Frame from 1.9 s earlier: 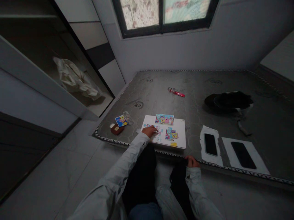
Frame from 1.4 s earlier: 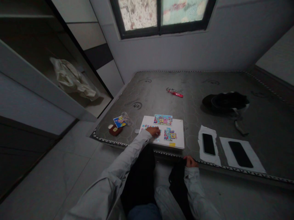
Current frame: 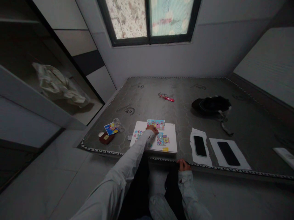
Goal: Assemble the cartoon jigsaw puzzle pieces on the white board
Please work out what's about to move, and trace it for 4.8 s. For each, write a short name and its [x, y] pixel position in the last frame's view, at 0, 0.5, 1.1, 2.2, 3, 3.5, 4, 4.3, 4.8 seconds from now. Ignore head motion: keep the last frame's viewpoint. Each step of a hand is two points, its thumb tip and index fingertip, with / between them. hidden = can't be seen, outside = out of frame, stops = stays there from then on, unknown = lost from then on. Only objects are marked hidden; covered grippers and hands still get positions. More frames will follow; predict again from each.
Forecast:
left hand: [159, 133]/[157, 131] [158, 133]/[157, 131] [159, 140]/[159, 136] [149, 158]/[145, 156] [146, 159]/[144, 155] [147, 158]/[144, 156] [147, 154]/[146, 159] [146, 154]/[146, 160] [146, 155]/[146, 162]

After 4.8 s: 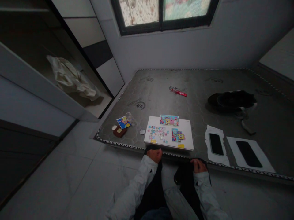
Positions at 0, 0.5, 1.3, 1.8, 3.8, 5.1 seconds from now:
small blue patterned jigsaw piece: hidden hidden [153, 129] [153, 129] [181, 139] [179, 130]
left hand: [160, 150]/[159, 156] [151, 137]/[151, 134] [152, 133]/[152, 130] [154, 132]/[152, 130] [178, 139]/[179, 138] [177, 141]/[179, 134]

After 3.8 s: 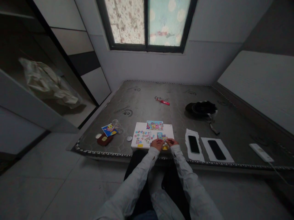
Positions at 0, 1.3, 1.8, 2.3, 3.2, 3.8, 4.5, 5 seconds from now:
small blue patterned jigsaw piece: [165, 141] [163, 134] stops
left hand: [163, 142]/[163, 141] [162, 144]/[163, 138] [162, 144]/[163, 138] [162, 144]/[163, 138] [162, 143]/[163, 137] [160, 144]/[161, 138] [158, 147]/[157, 145] [147, 152]/[145, 157]

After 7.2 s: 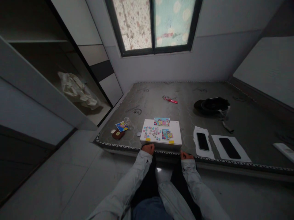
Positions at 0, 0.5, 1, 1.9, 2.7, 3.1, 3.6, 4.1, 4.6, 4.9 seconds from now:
small colorful jigsaw piece: hidden hidden hidden hidden [147, 131] [147, 130] [152, 132] [169, 135] [173, 134] [172, 133]
left hand: [155, 147]/[152, 147] [153, 145]/[153, 150] [153, 146]/[153, 151] [150, 141]/[149, 143] [148, 134]/[146, 133] [149, 133]/[147, 131] [153, 132]/[152, 132] [168, 134]/[167, 133] [170, 140]/[173, 137] [170, 141]/[173, 137]
right hand: [181, 152]/[182, 158] [182, 152]/[182, 158] [182, 152]/[184, 159] [182, 152]/[183, 159] [182, 153]/[181, 158] [182, 153]/[182, 159] [181, 151]/[181, 157] [170, 135]/[170, 137] [172, 133]/[174, 134] [171, 134]/[173, 134]

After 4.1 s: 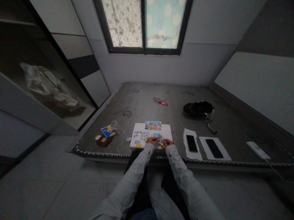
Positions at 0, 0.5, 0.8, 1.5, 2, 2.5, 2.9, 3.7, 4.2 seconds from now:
left hand: [160, 138]/[159, 138] [162, 145]/[165, 141] [161, 146]/[164, 141] [161, 146]/[164, 141] [162, 145]/[164, 141] [161, 145]/[164, 142] [153, 147]/[154, 148] [146, 152]/[143, 151] [146, 151]/[143, 150]

